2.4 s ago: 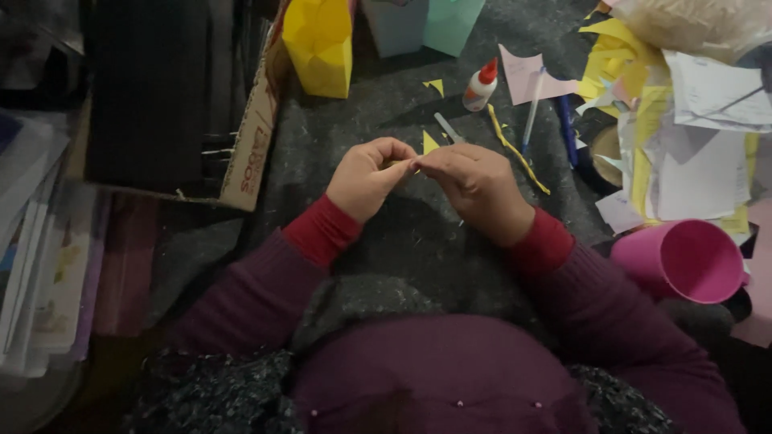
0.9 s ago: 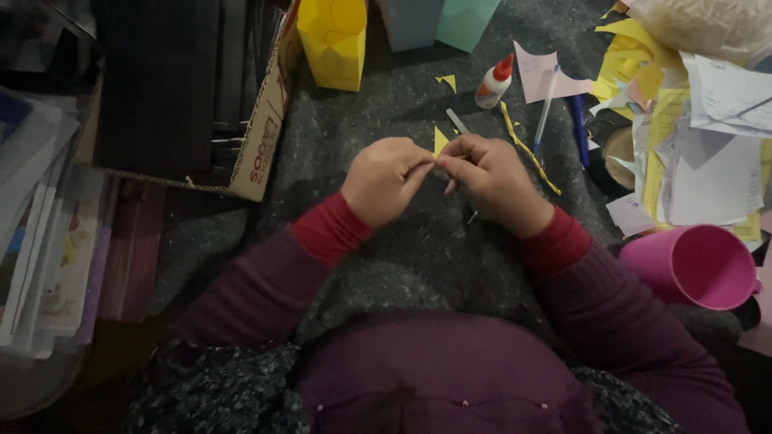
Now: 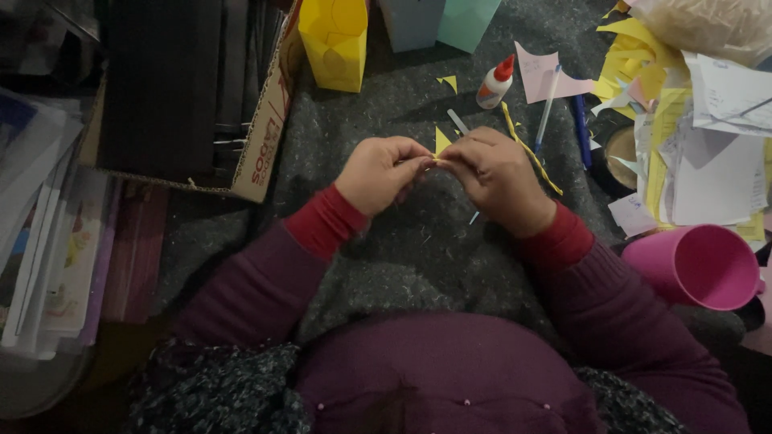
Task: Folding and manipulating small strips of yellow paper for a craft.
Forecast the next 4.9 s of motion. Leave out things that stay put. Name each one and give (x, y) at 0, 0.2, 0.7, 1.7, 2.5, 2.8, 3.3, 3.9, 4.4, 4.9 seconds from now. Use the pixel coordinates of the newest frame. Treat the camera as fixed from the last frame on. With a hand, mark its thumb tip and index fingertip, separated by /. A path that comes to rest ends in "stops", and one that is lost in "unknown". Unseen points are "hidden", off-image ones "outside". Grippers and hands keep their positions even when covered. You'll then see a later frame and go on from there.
twisted yellow paper strip: (437, 160) (438, 162) (426, 160) (436, 161) (447, 171) (448, 167) (448, 174) (448, 124) (448, 148) (491, 100)
left hand: (426, 161)/(430, 166) (428, 155)/(435, 160) (418, 140)/(423, 165) (425, 160)/(428, 169) (432, 163)/(436, 159) (426, 157)/(423, 177) (437, 166)/(434, 169) (408, 134)/(412, 149) (424, 152)/(430, 153) (433, 175)/(423, 123)
right hand: (441, 160)/(444, 157) (446, 164)/(445, 168) (447, 162)/(444, 157) (435, 171)/(437, 148) (450, 166)/(444, 174) (438, 173)/(437, 145) (451, 168)/(455, 180) (474, 130)/(469, 125) (462, 145)/(456, 136) (498, 121)/(497, 119)

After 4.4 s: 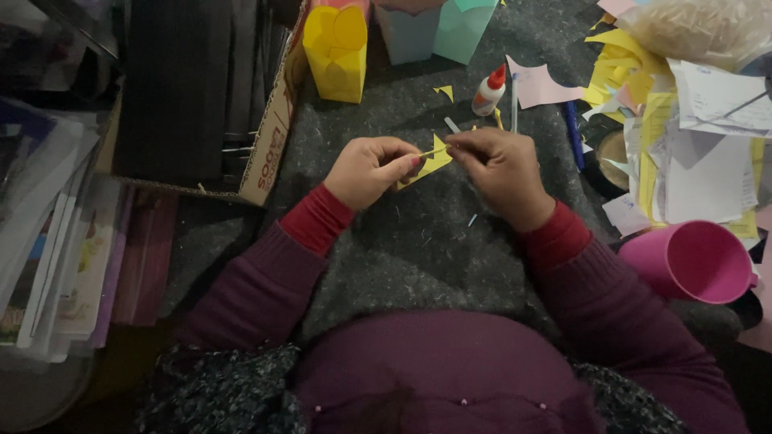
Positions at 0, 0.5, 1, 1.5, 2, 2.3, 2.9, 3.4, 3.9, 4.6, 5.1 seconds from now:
twisted yellow paper strip: (434, 151) (473, 109) (510, 127) (505, 131) (531, 146) stops
large jagged yellow paper scrap: (429, 165) (429, 165) (449, 173) (411, 196) (408, 201) (404, 198) (403, 193) (402, 189) (393, 201) (426, 161) (432, 146)
small yellow paper triangle: (445, 90) (445, 90) (445, 90) (445, 90) (445, 90) (445, 90) (445, 90) hidden hidden (459, 137) hidden
left hand: (416, 160)/(422, 161) (426, 183)/(415, 134) (434, 172)/(446, 132) (418, 125)/(429, 126) (385, 196)/(396, 172) (388, 179)/(402, 170) (420, 131)/(436, 124) (427, 114)/(430, 125) (431, 143)/(420, 137) (433, 176)/(434, 173) (433, 139)/(434, 142)
right hand: (452, 153)/(446, 144) (485, 130)/(485, 128) (526, 144)/(531, 147) (504, 135)/(520, 132) (440, 179)/(429, 153) (426, 167)/(430, 164) (426, 142)/(425, 144) (443, 106)/(445, 104) (443, 90)/(446, 92) (467, 145)/(461, 133) (431, 162)/(430, 155)

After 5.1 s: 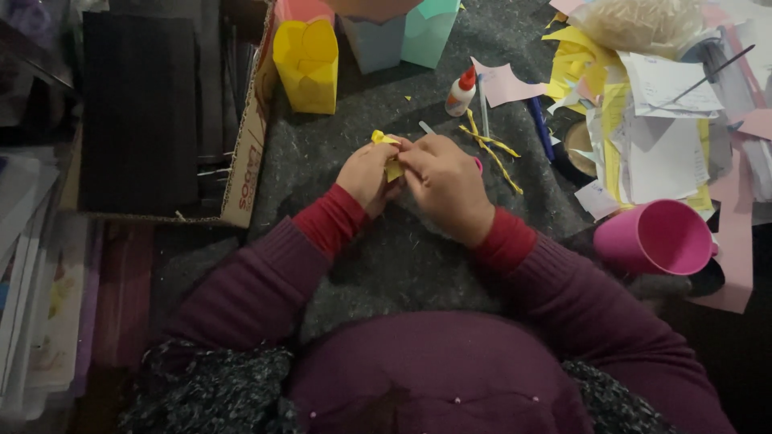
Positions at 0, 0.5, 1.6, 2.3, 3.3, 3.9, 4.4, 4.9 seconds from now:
left hand: (401, 145)/(403, 148) (398, 179)/(401, 165) (404, 157)/(408, 158) (387, 140)/(402, 149) (388, 126)/(401, 181) (411, 146)/(424, 159) (401, 163)/(412, 150) (411, 179)/(407, 165)
right hand: (401, 168)/(400, 161) (414, 168)/(401, 140) (393, 195)/(395, 141) (380, 193)/(384, 160) (389, 196)/(395, 160) (390, 181)/(406, 184) (407, 165)/(408, 160) (406, 183)/(391, 161)

